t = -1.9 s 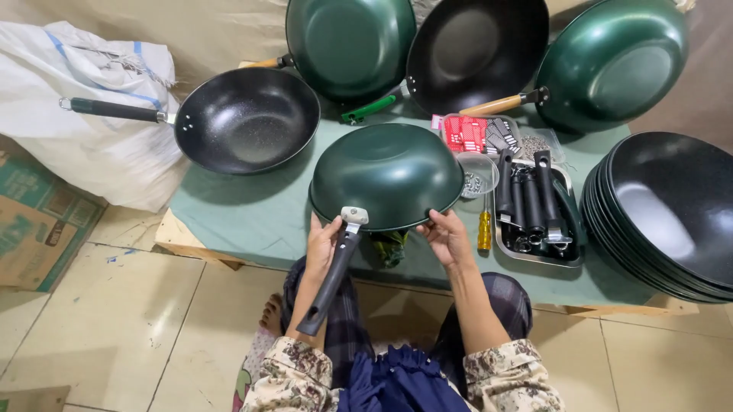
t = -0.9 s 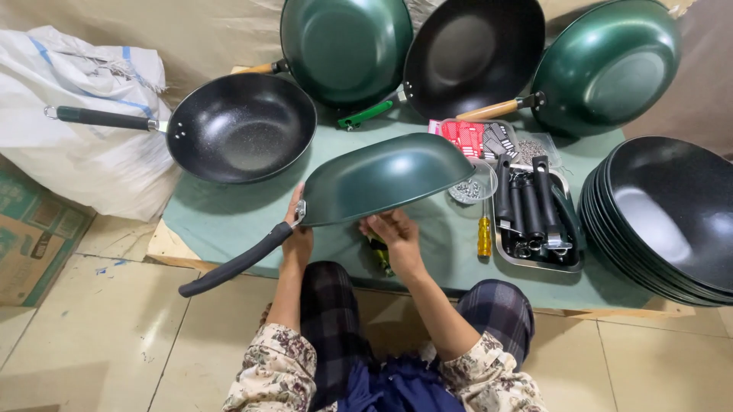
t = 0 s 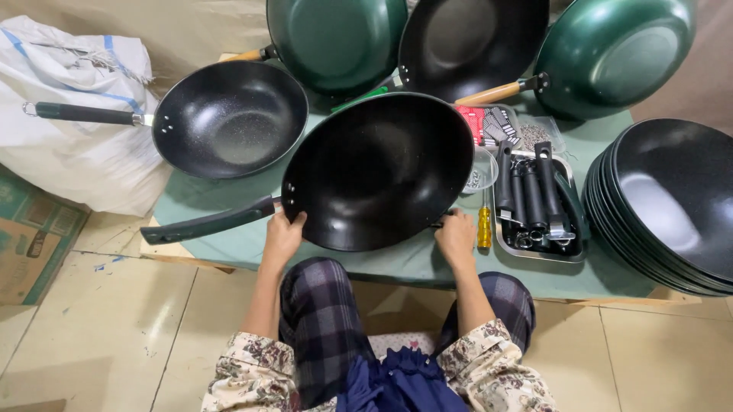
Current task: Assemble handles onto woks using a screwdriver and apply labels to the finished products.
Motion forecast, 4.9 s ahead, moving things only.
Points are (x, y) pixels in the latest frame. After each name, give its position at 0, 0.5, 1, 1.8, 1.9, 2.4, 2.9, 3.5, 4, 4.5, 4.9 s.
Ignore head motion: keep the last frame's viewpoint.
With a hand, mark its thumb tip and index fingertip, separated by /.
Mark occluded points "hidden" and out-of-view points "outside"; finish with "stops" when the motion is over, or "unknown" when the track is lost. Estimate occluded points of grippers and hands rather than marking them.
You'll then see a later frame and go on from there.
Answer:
green wok with black interior and dark green handle: (379, 172) (380, 177) (391, 182) (381, 190) stops
yellow-handled screwdriver: (484, 220) (484, 220) (484, 220) (484, 220) (484, 220) (485, 216) (482, 218) (504, 247) (507, 243) (417, 178) (363, 168)
green patterned cloth: (441, 221) hidden hidden (468, 246) stops
left hand: (304, 213)/(301, 213) (316, 213)/(314, 214) (325, 206)/(325, 206) (315, 206)/(315, 210) (311, 201)/(311, 204) (310, 192)/(308, 191) (312, 190)/(305, 195) (369, 210)/(375, 199) (485, 226)/(491, 223) (395, 176)/(397, 164) (323, 177)/(311, 164)
right hand: (446, 228)/(437, 225) (467, 214)/(461, 199) (468, 211)/(474, 205) (460, 211)/(458, 209) (460, 213)/(458, 215) (478, 241)/(477, 232) (472, 238)/(470, 230) (532, 268)/(531, 256) (552, 273)/(546, 261) (453, 194)/(454, 177) (398, 175)/(396, 160)

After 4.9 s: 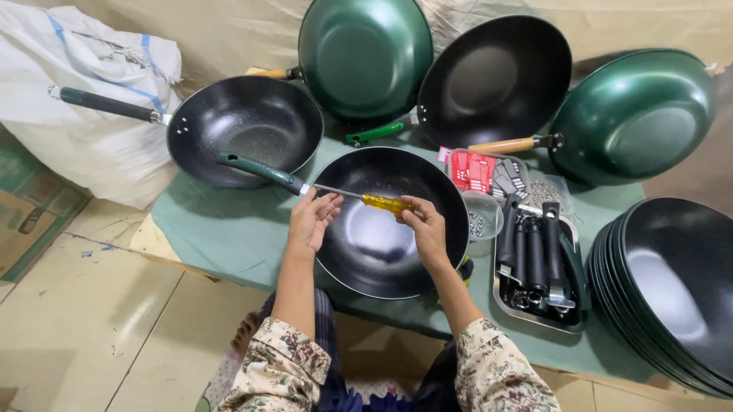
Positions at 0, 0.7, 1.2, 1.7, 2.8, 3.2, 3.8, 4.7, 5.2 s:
left hand: (327, 202)/(318, 187) (304, 198)/(297, 196) (314, 197)/(310, 199) stops

